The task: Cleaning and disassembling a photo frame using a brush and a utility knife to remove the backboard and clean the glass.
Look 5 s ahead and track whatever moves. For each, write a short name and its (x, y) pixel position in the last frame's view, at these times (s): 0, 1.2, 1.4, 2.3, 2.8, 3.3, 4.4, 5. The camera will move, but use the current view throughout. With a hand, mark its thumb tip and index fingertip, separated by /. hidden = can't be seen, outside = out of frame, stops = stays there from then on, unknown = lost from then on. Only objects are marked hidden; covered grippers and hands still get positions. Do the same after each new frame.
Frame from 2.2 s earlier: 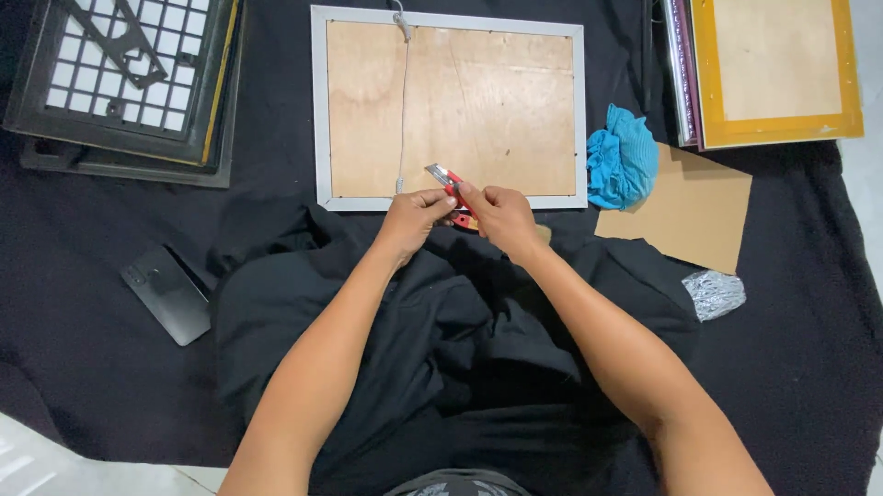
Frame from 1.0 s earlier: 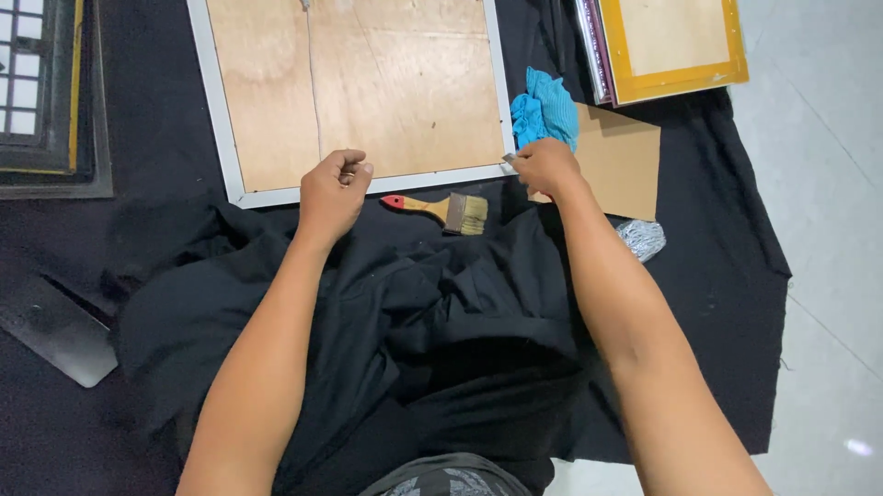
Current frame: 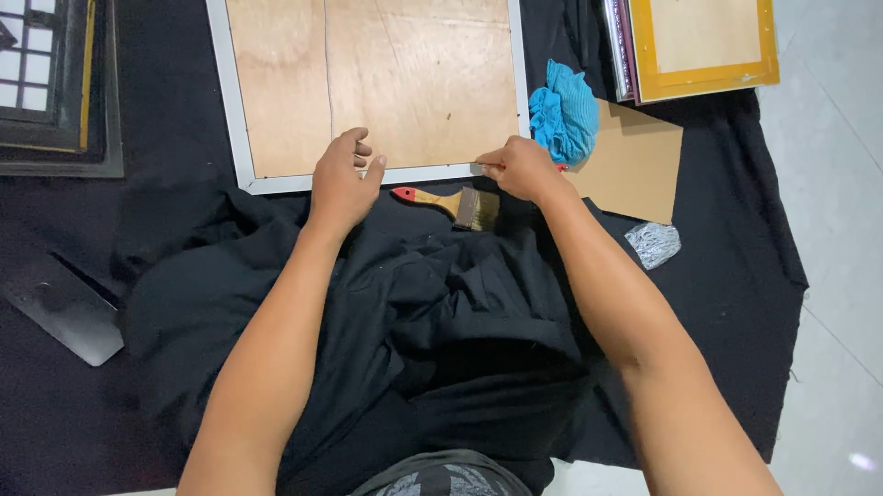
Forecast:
red utility knife: (521, 167) (502, 167) (509, 166) (506, 169) (503, 169) (499, 169) (498, 216) (498, 216)
plywood backboard: (375, 79) (375, 79) (375, 79) (375, 79) (375, 79) (355, 71) (362, 62) (389, 66)
left hand: (379, 155)/(362, 133) (412, 169)/(405, 125) (412, 166)/(406, 124) (415, 166)/(407, 122) (418, 158)/(410, 123) (414, 141)/(412, 128) (410, 147)/(403, 149) (331, 122)/(300, 111)
right hand: (486, 167)/(479, 157) (481, 173)/(478, 154) (476, 170)/(472, 163) (471, 175)/(469, 163) (469, 172)/(468, 161) (465, 174)/(466, 158) (503, 122)/(516, 125) (517, 125)/(520, 128)

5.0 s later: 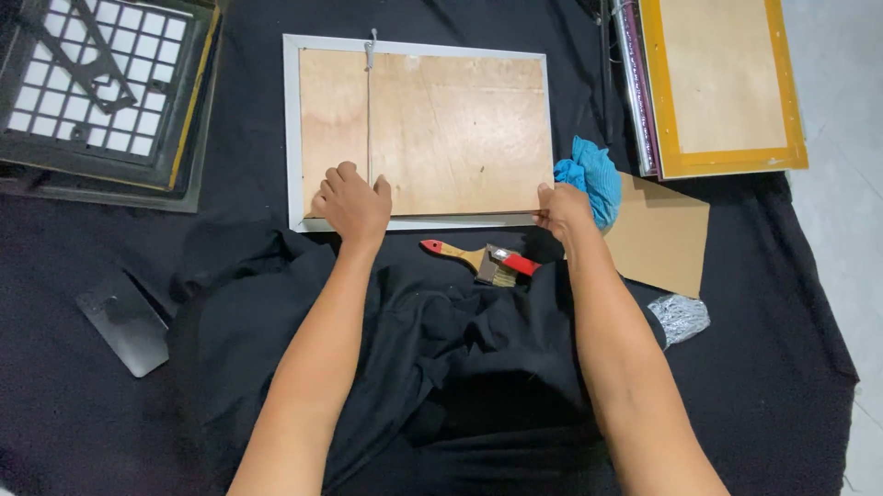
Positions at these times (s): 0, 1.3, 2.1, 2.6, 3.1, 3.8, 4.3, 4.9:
plywood backboard: (425, 134) (550, 123) (742, 130) (756, 142) stops
left hand: (378, 180)/(353, 170) (346, 175)/(343, 176) (422, 210)/(387, 181) (418, 217)/(366, 183) (399, 216)/(322, 193) (396, 209)/(314, 179) (397, 211)/(317, 178) (392, 200)/(316, 180)
right hand: (544, 183)/(549, 186) (677, 182)/(675, 171) (722, 239)/(719, 228) (561, 160)/(603, 155) (466, 223)/(537, 213) (464, 216)/(525, 202) (472, 199)/(531, 192) (537, 184)/(544, 187)

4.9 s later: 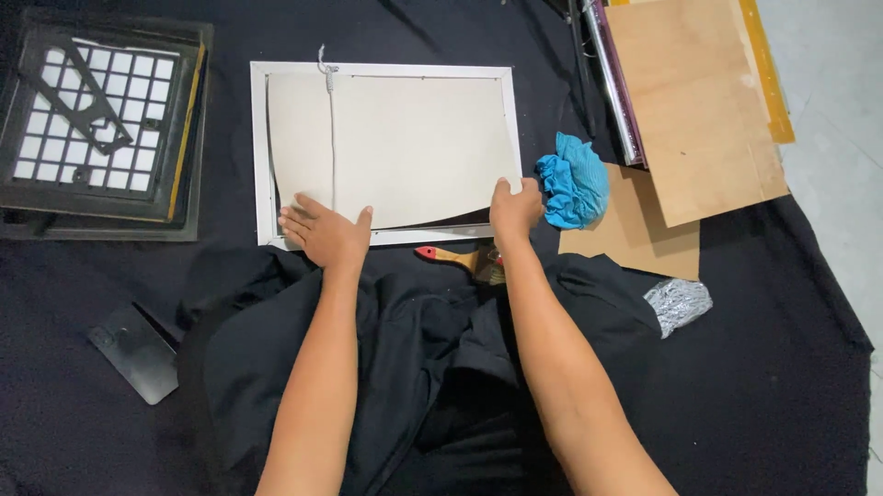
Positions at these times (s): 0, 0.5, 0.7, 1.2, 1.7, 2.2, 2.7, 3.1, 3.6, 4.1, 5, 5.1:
red utility knife: (513, 258) (513, 258) (513, 258) (513, 258) (513, 258) (507, 247) (529, 259) (547, 268) stops
cream paper sheet: (388, 150) (396, 151) (469, 120) (681, 120) (678, 135) stops
paintbrush with red-tipped wooden handle: (466, 260) (466, 260) (466, 260) (466, 260) (465, 261) (458, 270) (434, 256) (438, 226) (427, 212) (489, 175) (449, 207) (421, 217)
left hand: (366, 207)/(293, 194) (339, 211)/(296, 201) (338, 207)/(293, 198) (434, 224)/(420, 188) (450, 268)/(442, 258) (453, 280)/(439, 273) (426, 267)/(408, 262) (442, 239)/(426, 230) (296, 167)/(275, 157) (309, 180)/(273, 162) (350, 217)/(336, 210) (354, 221)/(333, 213)
right hand: (506, 179)/(516, 182) (504, 181)/(512, 170) (594, 157)/(600, 137) (727, 217)/(730, 225) (599, 194)/(596, 181) (506, 247)/(501, 244) (517, 255)/(525, 256) (443, 245)/(447, 227) (426, 214)/(419, 199) (482, 170)/(485, 161) (447, 195)/(437, 191) (421, 212)/(411, 204)

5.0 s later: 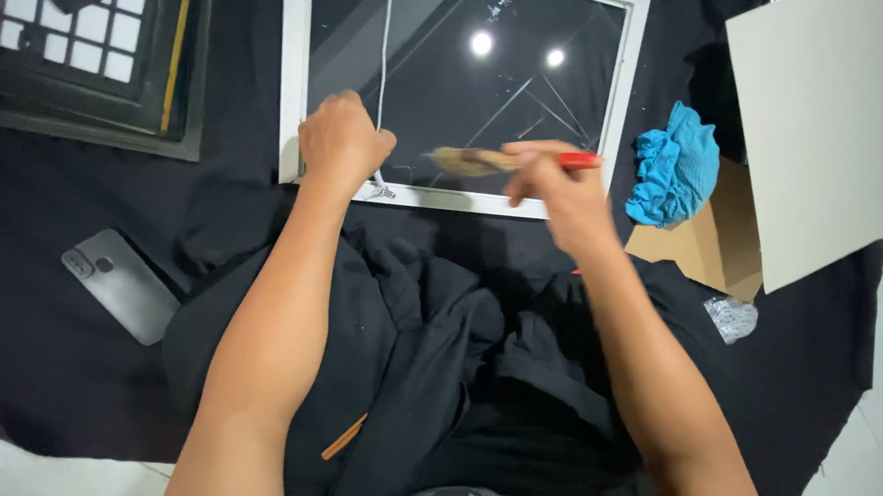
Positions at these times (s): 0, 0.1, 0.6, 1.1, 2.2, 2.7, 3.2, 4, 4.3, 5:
paintbrush with red-tipped wooden handle: (510, 161) (473, 167) (524, 159) (622, 121) (526, 160) (597, 85) (651, 62) (634, 191) (590, 187) (582, 210)
white photo frame with glass: (458, 90) (458, 90) (458, 90) (458, 90) (458, 90) (458, 90) (458, 90) (446, 93) (439, 99) (438, 109)
left hand: (374, 138)/(356, 121) (378, 144)/(352, 125) (377, 141)/(366, 143) (389, 118)/(369, 122) (511, 195)/(509, 169) (590, 107)/(566, 91) (623, 77)/(635, 57) (267, 74)/(202, 55) (277, 74)/(233, 67) (276, 59)/(238, 49)
right hand: (527, 160)/(511, 147) (486, 174)/(472, 158) (535, 158)/(522, 153) (628, 121)/(619, 115) (523, 192)/(536, 145) (632, 168)/(610, 153) (670, 145)/(660, 138) (639, 150)/(620, 158) (581, 169)/(588, 160) (579, 173)/(576, 181)

